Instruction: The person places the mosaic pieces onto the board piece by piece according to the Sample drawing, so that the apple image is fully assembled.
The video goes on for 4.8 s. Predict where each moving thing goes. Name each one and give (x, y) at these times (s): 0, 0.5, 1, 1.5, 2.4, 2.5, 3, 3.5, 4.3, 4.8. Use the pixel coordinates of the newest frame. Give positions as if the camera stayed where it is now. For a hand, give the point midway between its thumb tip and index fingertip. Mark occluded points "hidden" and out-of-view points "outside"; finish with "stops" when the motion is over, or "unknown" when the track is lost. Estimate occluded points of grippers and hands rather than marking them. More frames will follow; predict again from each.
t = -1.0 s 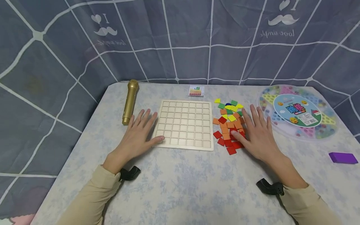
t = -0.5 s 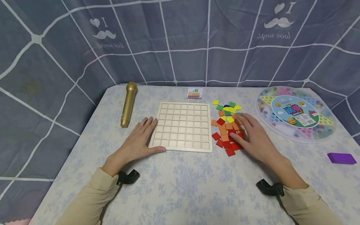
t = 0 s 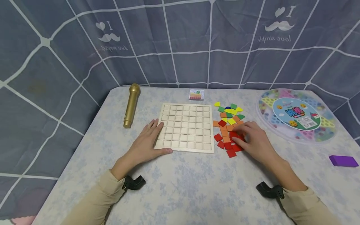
red square tile: (233, 134) (231, 135) (218, 137) (196, 141) (194, 144) stops
red square tile: (222, 123) (222, 123) (222, 123) (222, 123) (222, 124) (222, 124) (222, 125) (219, 127) (201, 137) (202, 137)
right hand: (231, 136) (230, 136) (216, 139) (195, 143) (203, 135) (209, 130) (219, 126) (218, 127) (200, 140) (213, 134)

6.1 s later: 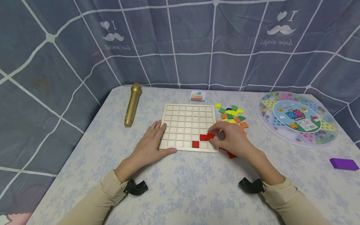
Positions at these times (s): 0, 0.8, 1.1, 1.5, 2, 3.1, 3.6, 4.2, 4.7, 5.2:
red square tile: (210, 136) (197, 137) stops
orange square tile: hidden (232, 129) (232, 129) (232, 129) (231, 130) (209, 135) (203, 131) stops
right hand: (208, 137) (197, 139) (196, 139) (211, 130) (227, 130) (205, 136) (202, 132) (208, 128) (222, 125) (223, 128)

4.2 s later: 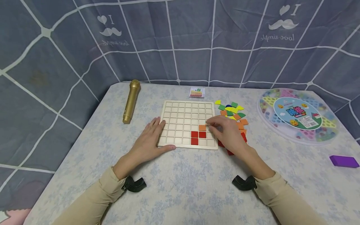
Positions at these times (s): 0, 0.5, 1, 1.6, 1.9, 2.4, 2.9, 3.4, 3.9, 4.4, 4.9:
orange square tile: (224, 125) (224, 125) (225, 125) (223, 125) (218, 124) (198, 125) (194, 128) stops
orange square tile: (218, 120) (218, 120) (218, 120) (218, 120) (218, 120) (218, 120) (218, 120) (218, 120) (219, 120) (210, 121) (202, 121)
right hand: (207, 125) (221, 122) (222, 126) (220, 126) (214, 124) (196, 123) (194, 125) (217, 115) (216, 120) (207, 121) (200, 123)

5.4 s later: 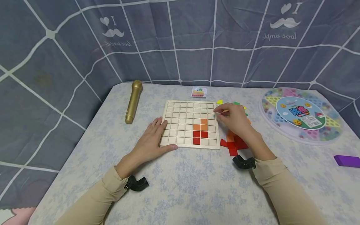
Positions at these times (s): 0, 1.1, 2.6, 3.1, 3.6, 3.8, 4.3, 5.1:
orange square tile: hidden (224, 115) (196, 121) stops
right hand: (215, 114) (222, 114) (195, 121) (195, 122) (200, 119) (208, 114) (234, 107) (234, 109)

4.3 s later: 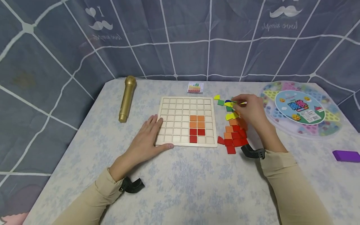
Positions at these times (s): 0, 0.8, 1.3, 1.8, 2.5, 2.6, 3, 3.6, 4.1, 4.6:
yellow square tile: (232, 105) (234, 106) (232, 101) (198, 108) (193, 112) stops
right hand: (232, 103) (232, 106) (230, 99) (198, 105) (190, 110) (191, 110) (191, 112) (213, 100) (225, 101) (226, 102)

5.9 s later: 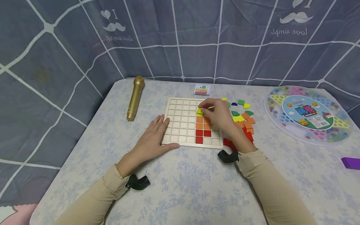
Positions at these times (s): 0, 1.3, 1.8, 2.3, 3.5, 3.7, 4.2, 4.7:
yellow quarter-circle tile: (200, 111) (192, 114) stops
yellow quarter-circle tile: (247, 106) (247, 106) (247, 106) (247, 106) (246, 105) (245, 105) (223, 106) (208, 113)
right hand: (200, 108) (189, 114) (191, 113) (220, 98) (242, 105) (241, 105) (219, 106) (205, 114)

